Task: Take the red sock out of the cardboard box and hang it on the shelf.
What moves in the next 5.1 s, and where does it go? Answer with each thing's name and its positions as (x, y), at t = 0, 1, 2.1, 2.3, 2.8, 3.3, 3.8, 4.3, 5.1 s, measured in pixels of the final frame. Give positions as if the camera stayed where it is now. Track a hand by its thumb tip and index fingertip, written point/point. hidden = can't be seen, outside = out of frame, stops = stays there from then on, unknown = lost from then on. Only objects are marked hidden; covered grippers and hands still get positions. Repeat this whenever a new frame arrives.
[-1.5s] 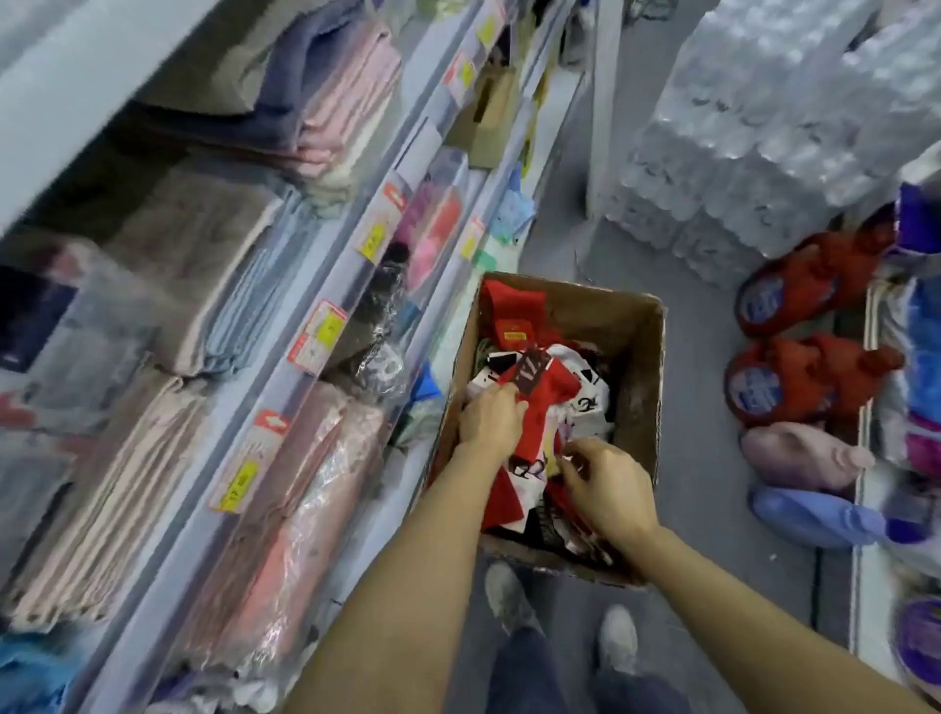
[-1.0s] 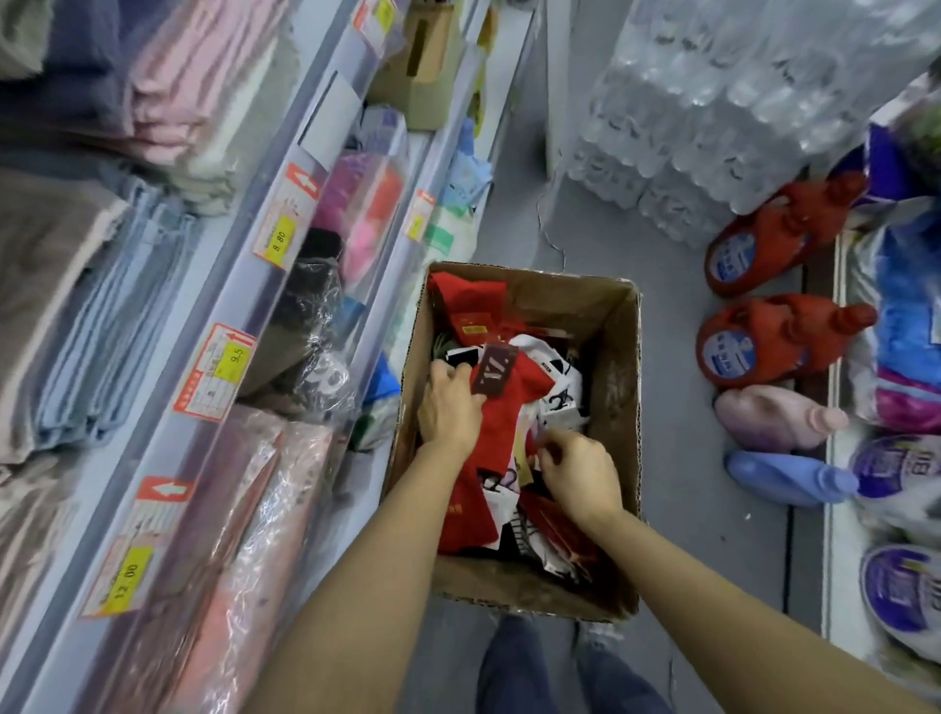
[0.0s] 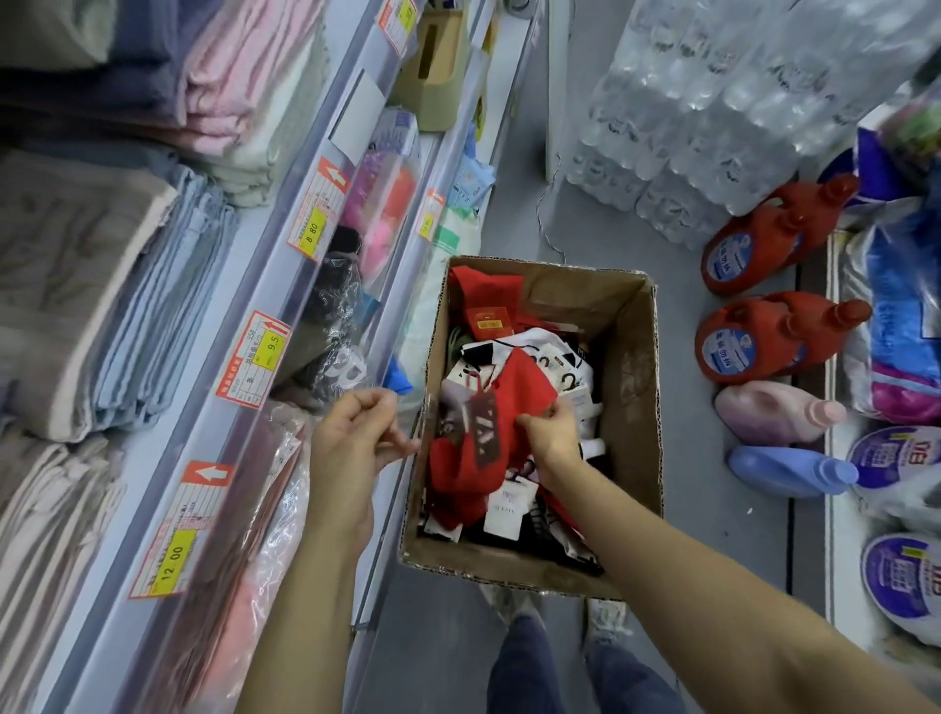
red sock with grey tag: (465, 453) (466, 455) (318, 606) outside hidden hidden hidden hidden hidden
red sock with grey tag: (522, 395) (530, 433) (441, 424) (382, 543) outside hidden hidden hidden hidden
left hand: (393, 399)/(400, 403) (464, 441)/(442, 424) (267, 605)/(206, 601) outside unknown
right hand: (516, 422)/(527, 408) (538, 428)/(528, 401) (444, 431)/(426, 407) (358, 579)/(326, 556) unknown

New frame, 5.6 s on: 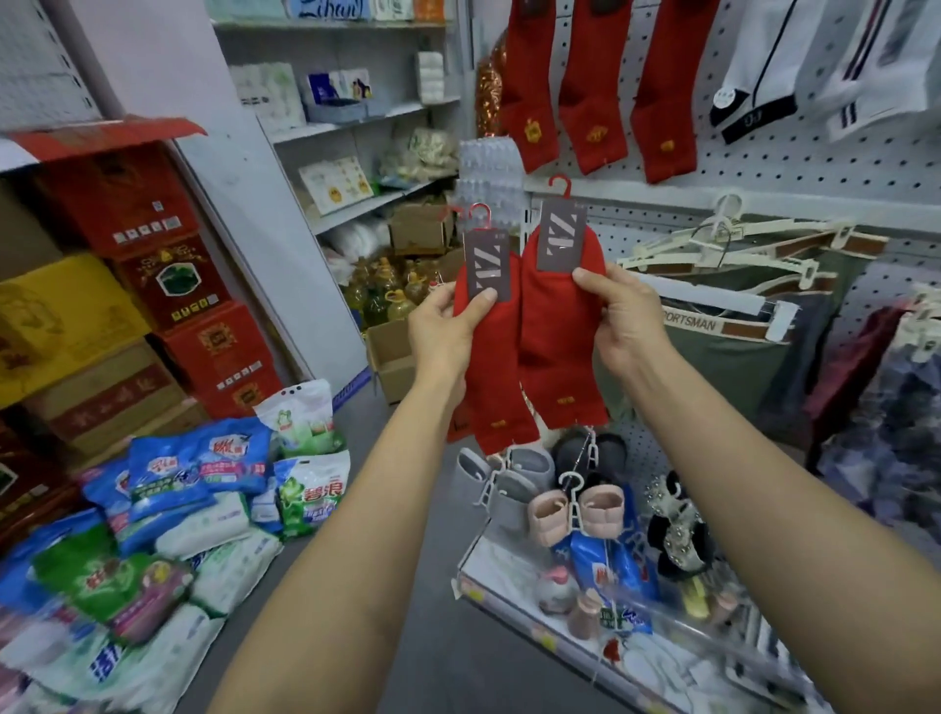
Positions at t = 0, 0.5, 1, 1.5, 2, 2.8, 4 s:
red sock with grey tag: (491, 346) (504, 265) (554, 174) (570, 133) (590, 121) (659, 66) (648, 57)
red sock with grey tag: (562, 321) (574, 263) (624, 168) (664, 93) (680, 83) (638, 120) (638, 120)
left hand: (491, 297)/(481, 283) (509, 210)/(505, 201) (567, 103)/(562, 91) (578, 64)/(575, 54) (602, 54)/(601, 42) outside (640, 35)/(642, 9)
right hand: (568, 277)/(570, 260) (568, 207)/(574, 192) (626, 95)/(637, 77) (685, 12)/outside outside outside (681, 40)/(697, 26)

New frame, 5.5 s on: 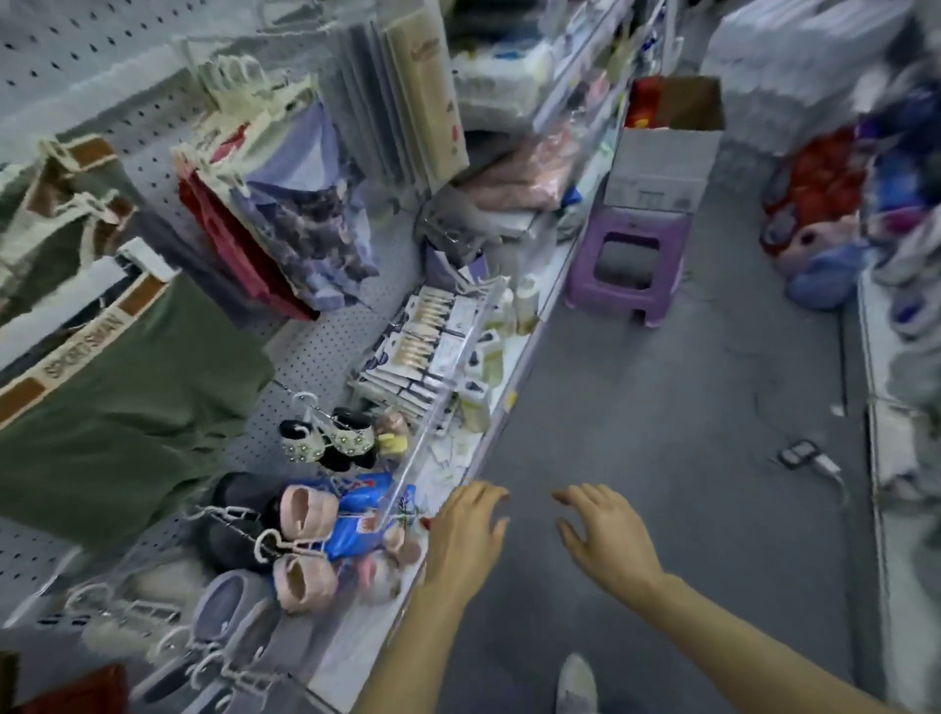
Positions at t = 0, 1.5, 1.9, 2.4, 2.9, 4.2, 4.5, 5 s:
red sock pack with red label: hidden hidden (686, 151) (686, 151) (685, 110) (691, 107) (696, 98) (690, 111)
left hand: (503, 524)/(505, 499) (659, 186)/(666, 178) (653, 125)/(659, 119) (666, 138)/(678, 136) (683, 98)/(681, 101) (638, 108)/(640, 116) (636, 110)/(636, 111) (648, 142)/(650, 138)
right hand: (562, 534)/(559, 507) (700, 197)/(699, 185) (692, 132)/(692, 123) (714, 113)/(711, 108) (700, 92)/(705, 85) (693, 91)/(693, 97) (699, 85)/(698, 89) (694, 99)/(694, 106)

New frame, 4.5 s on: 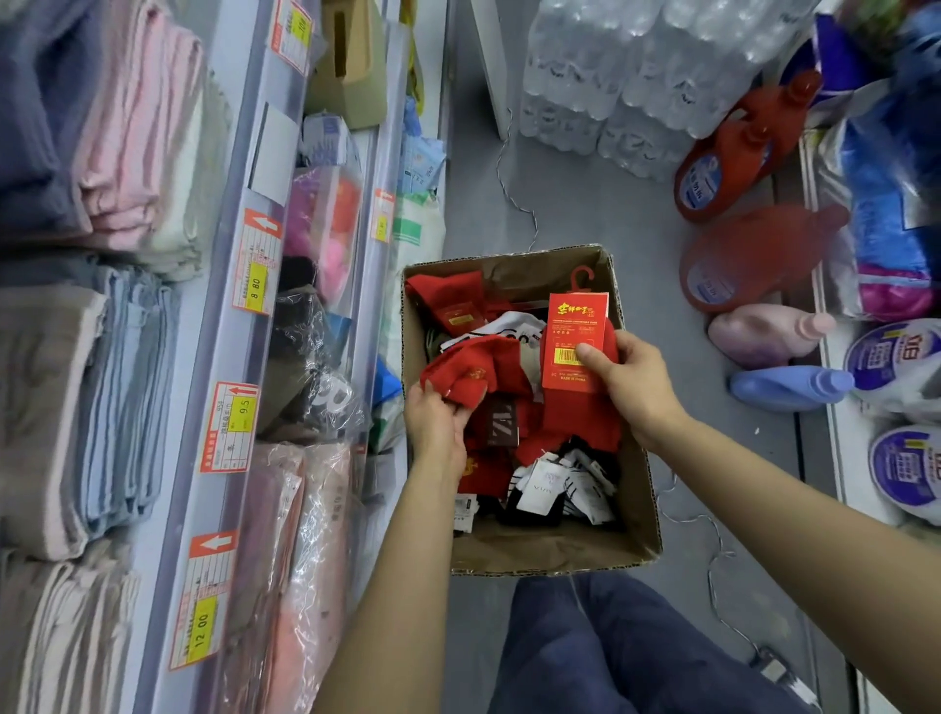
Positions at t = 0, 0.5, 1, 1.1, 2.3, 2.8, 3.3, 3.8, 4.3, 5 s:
red sock pack with red label: (578, 368) (569, 365) (560, 361) (560, 359) (561, 351) stops
red sock with gold emblem: (478, 375) (468, 355) (468, 355) (468, 355) (468, 355) (468, 355) (453, 353) (505, 367) (462, 368) (434, 364)
red sock with gold emblem: (485, 474) (485, 474) (485, 474) (488, 459) (503, 390) (518, 408) (564, 396) (568, 403) (520, 418) (487, 416)
left hand: (444, 378)/(446, 363) (494, 436)/(496, 425) (480, 466)/(462, 430) (507, 466)/(467, 421) (503, 392)/(499, 372) (506, 411)/(529, 422) (519, 350)/(537, 338) (484, 348)/(486, 349) (455, 329)/(458, 311) (453, 314)/(458, 288)
right hand: (579, 342)/(579, 337) (573, 345)/(574, 342) (565, 346)/(569, 342) (565, 343)/(567, 338) (558, 364)/(550, 370) (569, 398)/(593, 377) (613, 363)/(620, 337) (600, 337)/(597, 319) (538, 299)/(547, 286) (496, 300)/(477, 274)

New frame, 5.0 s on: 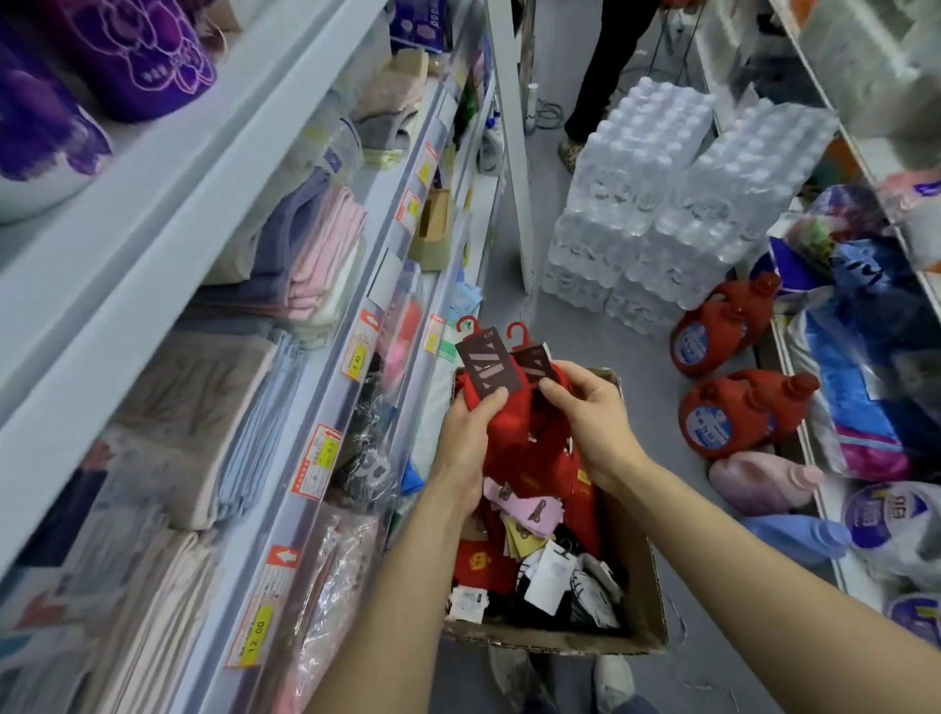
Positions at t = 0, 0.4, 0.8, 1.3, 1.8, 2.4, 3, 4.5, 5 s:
red sock with gold emblem: (500, 412) (444, 424) (438, 644) hidden hidden hidden hidden hidden hidden
red sock with gold emblem: (547, 427) (517, 403) (538, 492) outside hidden hidden hidden hidden hidden
left hand: (507, 391)/(510, 376) (441, 395)/(432, 374) (388, 536)/(376, 522) unknown
right hand: (538, 385)/(527, 366) (516, 363)/(510, 348) (503, 430)/(492, 412) outside unknown

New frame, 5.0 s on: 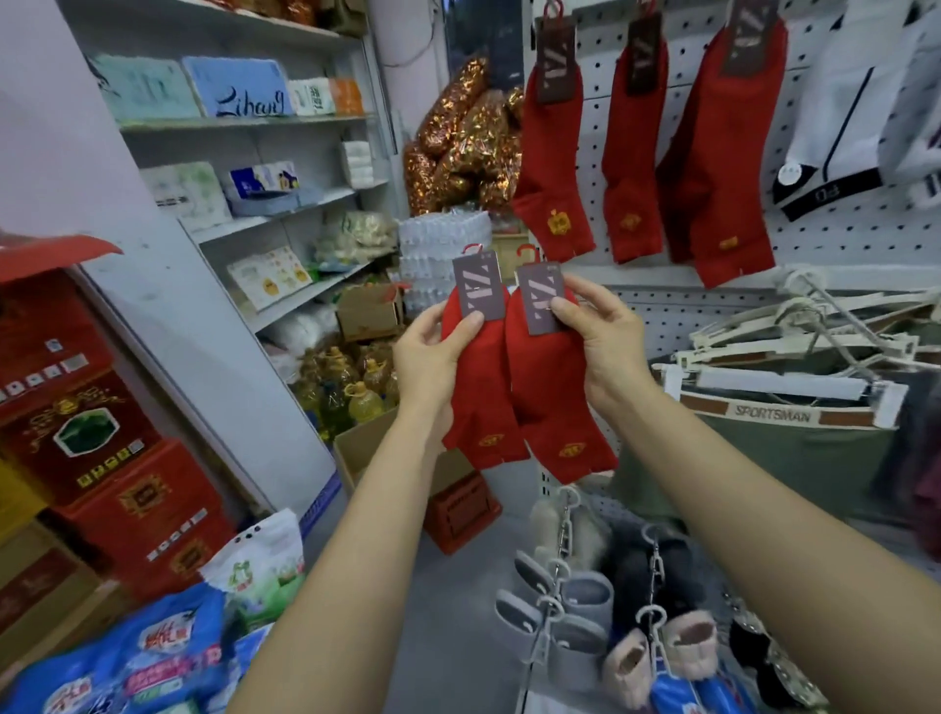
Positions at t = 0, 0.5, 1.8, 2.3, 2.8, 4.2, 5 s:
red sock with gold emblem: (479, 368) (515, 279) (556, 222) (582, 208) (622, 180) (632, 150) (612, 139)
red sock with gold emblem: (550, 375) (593, 296) (645, 154) (648, 164) (599, 124) stops
left hand: (482, 319)/(469, 301) (517, 224)/(509, 212) (565, 153)/(561, 136) (590, 139)/(585, 126) (635, 100)/(619, 91) (620, 28)/outside (573, 319)/(582, 309)
right hand: (547, 308)/(555, 279) (598, 219)/(612, 194) (665, 59)/outside (654, 64)/(672, 23) (652, 97)/(670, 39) (653, 74)/(669, 28) (641, 330)/(653, 313)

